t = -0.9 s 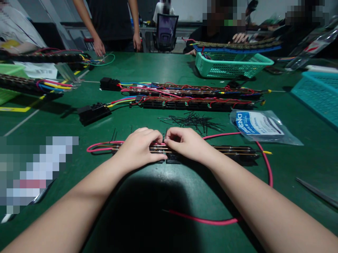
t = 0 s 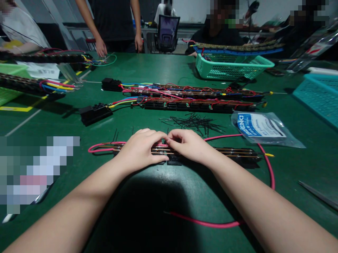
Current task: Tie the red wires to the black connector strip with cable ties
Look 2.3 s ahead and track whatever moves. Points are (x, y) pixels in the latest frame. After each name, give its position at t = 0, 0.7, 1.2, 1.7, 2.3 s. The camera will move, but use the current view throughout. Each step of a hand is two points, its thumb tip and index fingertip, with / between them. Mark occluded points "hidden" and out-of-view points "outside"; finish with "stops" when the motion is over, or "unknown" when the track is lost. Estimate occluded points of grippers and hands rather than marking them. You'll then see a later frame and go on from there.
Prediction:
left hand: (168, 157)/(167, 142) (168, 157)/(165, 143) (168, 157)/(167, 144) (167, 157)/(165, 145) (160, 153)/(162, 143)
right hand: (167, 141)/(169, 145) (168, 141)/(169, 145) (168, 140)/(170, 144) (168, 139)/(169, 143) (173, 154)/(174, 145)

